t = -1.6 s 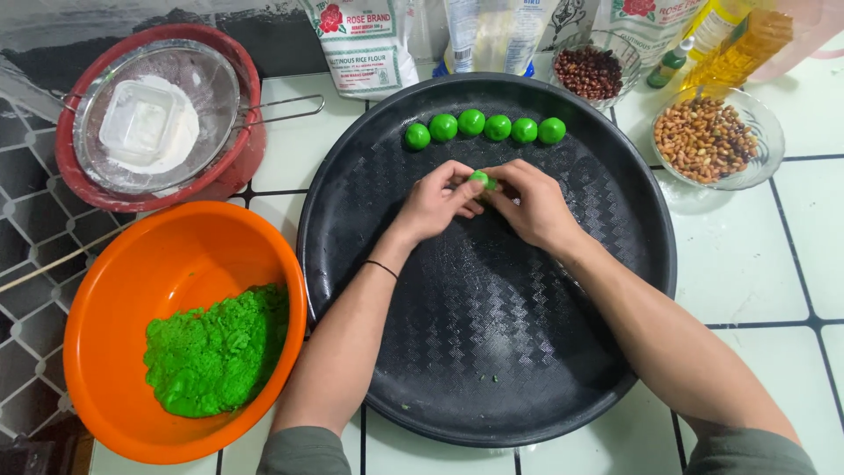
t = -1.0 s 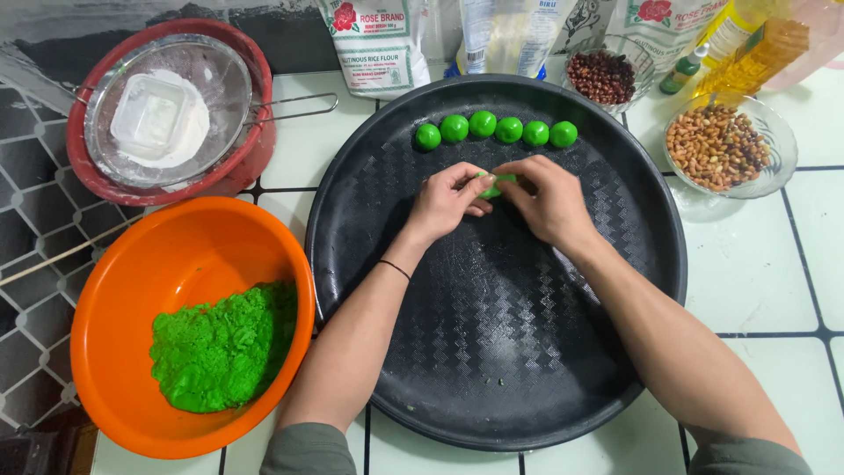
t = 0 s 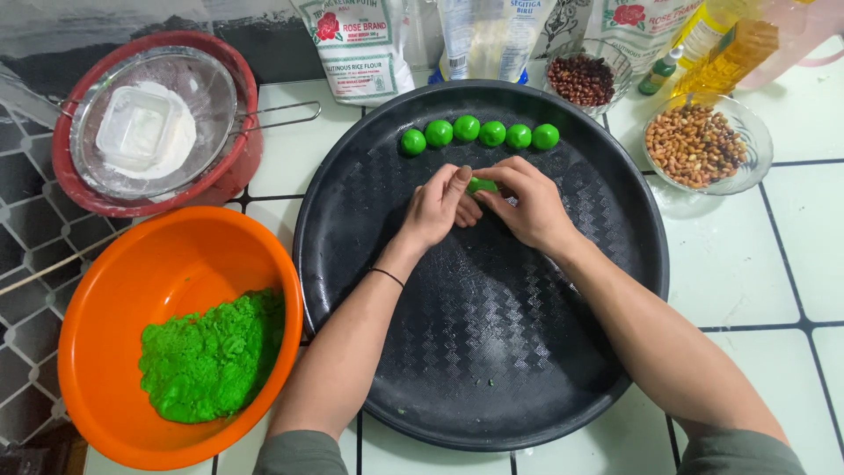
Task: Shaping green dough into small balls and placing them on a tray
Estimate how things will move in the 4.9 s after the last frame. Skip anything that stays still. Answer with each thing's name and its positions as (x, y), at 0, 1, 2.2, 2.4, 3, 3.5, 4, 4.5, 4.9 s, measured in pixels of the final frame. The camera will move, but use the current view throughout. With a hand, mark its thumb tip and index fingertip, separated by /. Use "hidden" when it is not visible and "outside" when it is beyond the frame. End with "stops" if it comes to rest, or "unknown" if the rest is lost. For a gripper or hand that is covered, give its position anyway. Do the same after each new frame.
small piece of green dough: (481, 186) (490, 171) (469, 192) (478, 186) (485, 183) (475, 190) (478, 190) (493, 174) (466, 184)
left hand: (470, 173)/(477, 183) (475, 187)/(472, 174) (473, 191)/(471, 182) (475, 187)/(473, 186) (481, 204)/(477, 169) (479, 194)/(478, 195) (474, 193)/(474, 186) (478, 196)/(477, 179) (476, 198)/(460, 165)
right hand: (478, 194)/(476, 172) (508, 164)/(511, 142) (472, 208)/(461, 176) (479, 194)/(475, 175) (503, 181)/(496, 162) (479, 204)/(475, 180) (476, 204)/(476, 174) (510, 167)/(509, 148) (479, 210)/(471, 171)

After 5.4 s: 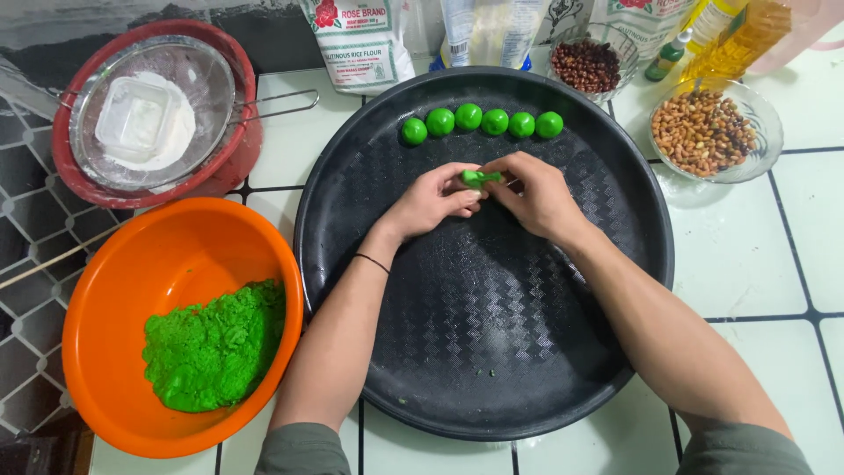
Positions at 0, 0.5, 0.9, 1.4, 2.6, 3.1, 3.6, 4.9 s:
small piece of green dough: (480, 178) (481, 180) (495, 166) (477, 183) (496, 159) (474, 181) (475, 179) (491, 167)
left hand: (474, 186)/(478, 171) (480, 194)/(478, 171) (474, 180)/(473, 160) (478, 189)/(475, 165) (466, 172)/(468, 156) (479, 191)/(477, 164) (463, 167)/(476, 166) (473, 186)/(469, 155)
right hand: (488, 188)/(483, 168) (489, 184)/(489, 168) (514, 158)/(515, 142) (482, 178)/(482, 163) (522, 156)/(520, 141) (484, 182)/(487, 170) (490, 184)/(483, 168) (511, 165)/(513, 140)

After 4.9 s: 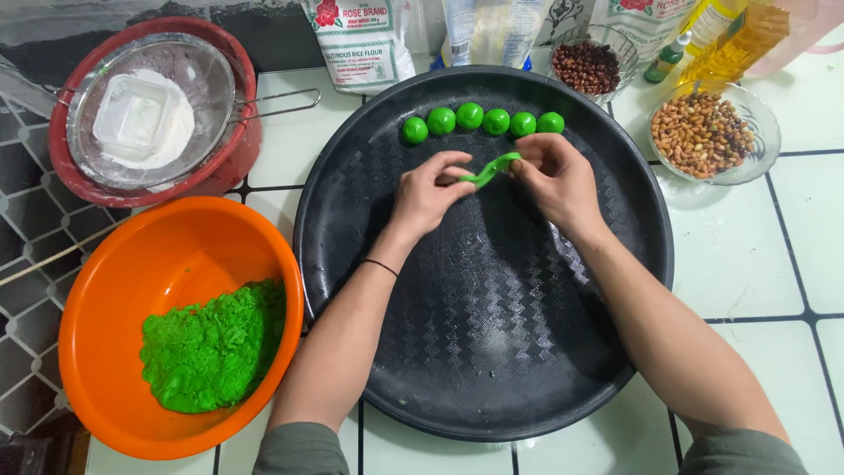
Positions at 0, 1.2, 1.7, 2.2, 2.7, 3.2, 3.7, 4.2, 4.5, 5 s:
small piece of green dough: (491, 169) (480, 180) (475, 184) (480, 176) (482, 180) (487, 161) (475, 175) (483, 176) (479, 182) (483, 167)
left hand: (472, 188)/(468, 157) (476, 175)/(477, 165) (469, 176)/(470, 171) (472, 173)/(476, 181) (469, 169)/(475, 182) (464, 167)/(472, 159) (480, 188)/(478, 162) (479, 185)/(483, 169) (475, 182)/(475, 172) (461, 175)/(466, 151)
right hand: (510, 166)/(512, 142) (481, 190)/(478, 169) (473, 198)/(470, 163) (484, 182)/(478, 160) (482, 191)/(476, 165) (506, 162)/(504, 145) (484, 176)/(478, 161) (487, 186)/(480, 164) (475, 194)/(477, 164) (507, 165)/(508, 147)

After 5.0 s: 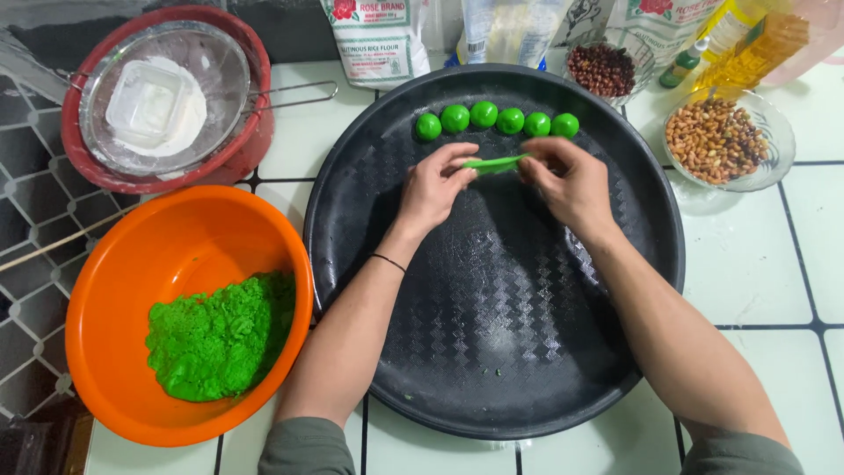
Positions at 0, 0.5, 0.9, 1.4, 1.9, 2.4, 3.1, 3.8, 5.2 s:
small piece of green dough: (494, 165) (486, 175) (491, 178) (491, 183) (503, 164) (490, 175) (481, 180) (498, 171) (490, 174)
left hand: (473, 171)/(478, 148) (491, 185)/(489, 161) (492, 180)/(486, 159) (486, 181)/(486, 177) (474, 180)/(483, 158) (488, 181)/(486, 169) (487, 183)/(484, 175) (475, 184)/(477, 162) (495, 185)/(493, 167)
right hand: (520, 163)/(521, 146) (493, 185)/(493, 167) (497, 185)/(498, 168) (492, 187)/(491, 169) (526, 159)/(531, 139) (494, 184)/(493, 164) (490, 192)/(490, 165) (532, 157)/(540, 143) (501, 178)/(498, 162)

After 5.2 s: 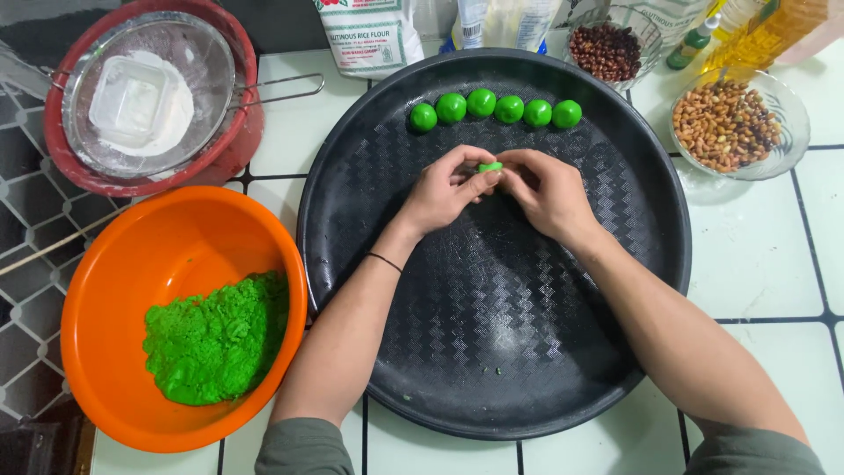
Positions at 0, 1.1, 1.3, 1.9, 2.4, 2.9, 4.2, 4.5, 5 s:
small piece of green dough: (489, 168) (504, 151) (497, 169) (493, 178) (483, 175) (506, 161) (488, 167) (497, 158) (471, 174)
left hand: (495, 178)/(492, 160) (476, 166)/(476, 142) (492, 178)/(487, 147) (485, 162)/(489, 163) (485, 178)/(486, 165) (486, 183)/(489, 166) (487, 165)/(484, 171) (473, 169)/(476, 155) (487, 180)/(482, 160)
right hand: (501, 172)/(497, 155) (534, 146)/(531, 129) (515, 168)/(504, 145) (499, 174)/(495, 154) (493, 182)/(493, 166) (530, 147)/(530, 133) (496, 175)/(494, 154) (523, 157)/(522, 136) (483, 194)/(480, 165)

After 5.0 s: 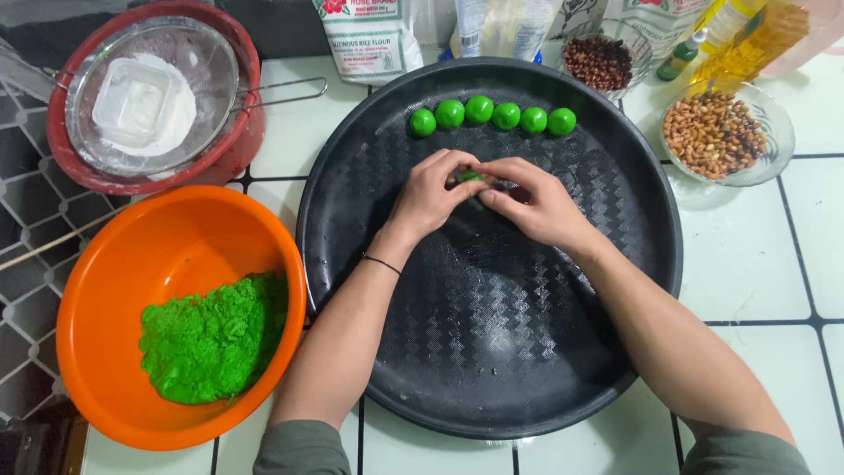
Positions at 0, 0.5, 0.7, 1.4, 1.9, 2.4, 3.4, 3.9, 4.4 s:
small piece of green dough: (468, 177) (492, 178) (485, 172) (486, 177) (490, 166) (481, 173) stops
left hand: (484, 183)/(480, 164) (479, 166)/(486, 165) (480, 171)/(481, 164) (483, 178)/(481, 165) (472, 183)/(471, 163) (488, 183)/(481, 160) (472, 160)/(484, 171) (483, 180)/(477, 161) (484, 181)/(483, 171)
right hand: (481, 196)/(478, 168) (491, 183)/(486, 161) (483, 196)/(483, 146) (484, 189)/(480, 156) (518, 166)/(514, 143) (494, 197)/(483, 162) (494, 186)/(488, 160) (490, 184)/(489, 161) (488, 186)/(491, 169)

